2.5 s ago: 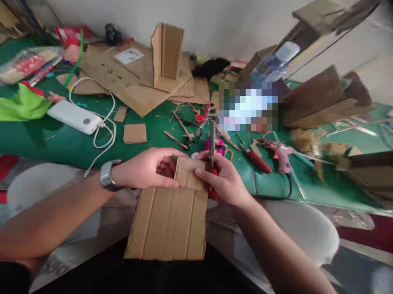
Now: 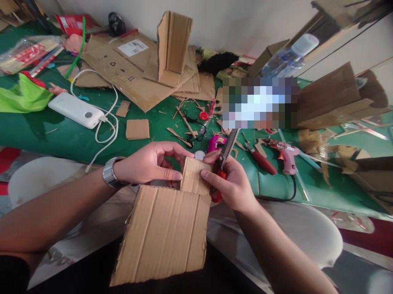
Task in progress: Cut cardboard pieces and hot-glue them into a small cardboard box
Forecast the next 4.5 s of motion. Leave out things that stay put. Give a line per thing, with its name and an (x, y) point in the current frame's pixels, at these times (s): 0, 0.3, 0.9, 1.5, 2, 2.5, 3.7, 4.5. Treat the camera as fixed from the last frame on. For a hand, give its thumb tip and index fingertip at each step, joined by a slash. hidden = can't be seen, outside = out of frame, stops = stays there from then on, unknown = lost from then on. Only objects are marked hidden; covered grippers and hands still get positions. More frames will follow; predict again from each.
large cardboard sheet with a tab: (163, 231) (162, 229) (162, 227) (164, 226) (166, 228) (166, 232) (188, 168) (190, 113)
small rectangular cardboard piece: (196, 176) (196, 175) (195, 176) (191, 182) (188, 184) (186, 187) (154, 121) (142, 109)
scissors with red and yellow handles: (221, 163) (221, 163) (223, 164) (218, 167) (217, 169) (213, 172) (254, 150) (261, 144)
left hand: (187, 180)/(192, 160) (187, 178)/(192, 158) (185, 177)/(192, 159) (188, 183)/(184, 167) (184, 183)/(179, 166) (182, 189)/(188, 175) (150, 110)/(149, 112) (140, 98)/(141, 105)
right hand: (198, 169)/(207, 163) (198, 167)/(206, 162) (198, 170)/(206, 164) (196, 175)/(202, 170) (194, 182)/(198, 167) (188, 189)/(197, 173) (251, 142)/(234, 145) (266, 150)/(247, 127)

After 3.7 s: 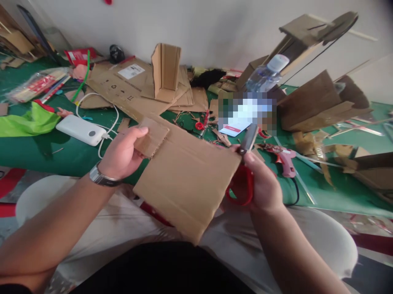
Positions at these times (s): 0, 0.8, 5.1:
large cardboard sheet with a tab: (186, 178) (185, 126) hidden
small rectangular cardboard piece: (152, 136) (140, 125) hidden
scissors with red and yellow handles: (245, 157) (250, 151) (182, 174)
left hand: (148, 127)/(147, 128) (139, 117)/(140, 122) unknown
right hand: (241, 150)/(227, 153) (254, 157)/(237, 136) (177, 184)/(181, 184)

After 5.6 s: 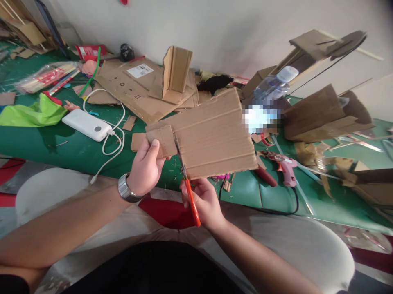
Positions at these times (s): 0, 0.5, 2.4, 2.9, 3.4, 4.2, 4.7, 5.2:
large cardboard sheet with a tab: (211, 136) (211, 139) (216, 140) (217, 142) (194, 112) (195, 106) (204, 108) (200, 138)
small rectangular cardboard piece: (161, 142) (163, 144) (166, 147) (166, 146) (149, 128) (154, 128) (153, 127) hidden
scissors with red and yellow handles: (185, 176) (186, 174) (188, 172) (187, 172) (184, 194) (223, 182) (226, 182) (234, 186)
left hand: (158, 139)/(160, 139) (164, 146)/(165, 145) (162, 143)/(165, 147) (163, 140)/(166, 139) (147, 126)/(151, 132) (150, 128)/(155, 130) (152, 122)/(149, 123) (164, 158)/(154, 146)
right hand: (181, 187)/(185, 184) (181, 182)/(186, 186) (180, 179)/(181, 185) (177, 178)/(184, 186) (175, 211)/(180, 192) (214, 189)/(209, 185) (220, 187)/(212, 186) (215, 199)/(219, 188)

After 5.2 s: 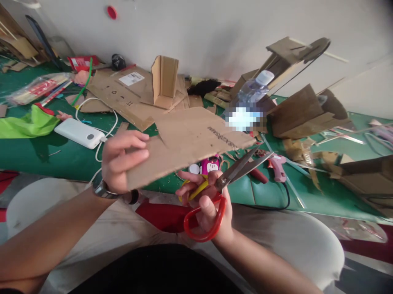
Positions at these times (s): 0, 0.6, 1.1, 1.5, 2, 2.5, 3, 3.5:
large cardboard sheet with a tab: (187, 140) (200, 145) (208, 134) (208, 134) (209, 128) (206, 128) (208, 128) (220, 128)
scissors with red and yellow handles: (220, 184) (227, 178) (232, 172) (227, 171) (228, 175) (229, 174) (231, 176) (229, 180)
left hand: (153, 161)/(144, 151) (172, 177)/(177, 186) (179, 188)/(182, 159) (180, 186)/(179, 161) (183, 178)/(183, 170) (185, 206)/(184, 150) (186, 207)/(184, 151) (186, 192)/(184, 153)
right hand: (201, 197)/(208, 187) (198, 177)/(209, 170) (206, 173)/(218, 166) (205, 171)/(214, 157) (198, 176)/(212, 174) (203, 175)/(217, 171) (204, 176)/(215, 171) (199, 175)/(207, 158)

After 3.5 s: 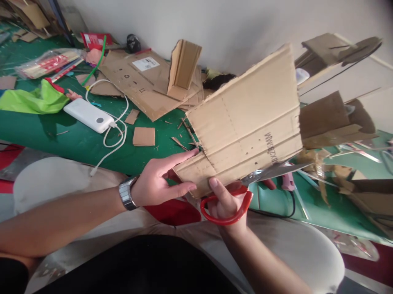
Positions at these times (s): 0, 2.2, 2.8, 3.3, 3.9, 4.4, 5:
large cardboard sheet with a tab: (244, 127) (244, 213) (233, 222) (227, 226) (227, 234) (227, 237) (223, 242)
small rectangular cardboard piece: hidden (190, 172) (191, 172) (186, 178) (185, 183) (183, 186) (185, 194)
scissors with red and yellow handles: (244, 183) hidden hidden (233, 163) (229, 164) (226, 164) (218, 164)
left hand: (197, 189)/(201, 149) (180, 174)/(196, 175) (190, 184)/(194, 171) (187, 189)/(193, 165) (187, 194)/(192, 171) (189, 193)/(188, 176) (190, 198)/(194, 184)

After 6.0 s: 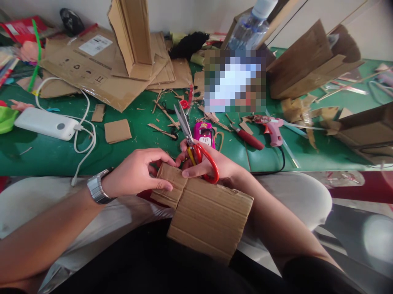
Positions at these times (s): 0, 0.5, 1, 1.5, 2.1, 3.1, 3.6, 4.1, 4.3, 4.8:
large cardboard sheet with a tab: (208, 216) (208, 214) (205, 216) (203, 215) (181, 178) (203, 184) (203, 186) (206, 185) (203, 186) (197, 179)
small rectangular cardboard piece: (171, 179) (172, 180) (171, 181) (170, 180) (140, 152) (166, 164) (175, 159) (178, 160) (177, 161) (174, 164)
scissors with red and yellow handles: (190, 142) (189, 143) (188, 145) (192, 142) (255, 131) (183, 158) (193, 153) (197, 152) (195, 153) (189, 156)
left hand: (178, 189)/(175, 168) (177, 190)/(172, 170) (175, 193)/(172, 169) (176, 193)/(173, 186) (150, 155)/(143, 150) (176, 161)/(174, 157) (170, 162)/(174, 142) (171, 168)/(173, 143) (172, 169)/(172, 143) (172, 165)/(170, 147)
right hand: (182, 179)/(185, 153) (183, 180)/(184, 154) (182, 183)/(183, 156) (183, 176)/(186, 153) (218, 152)/(231, 143) (174, 176)/(171, 151) (180, 175)/(182, 147) (179, 172)/(184, 147) (179, 173)/(184, 149) (177, 175)/(180, 152)

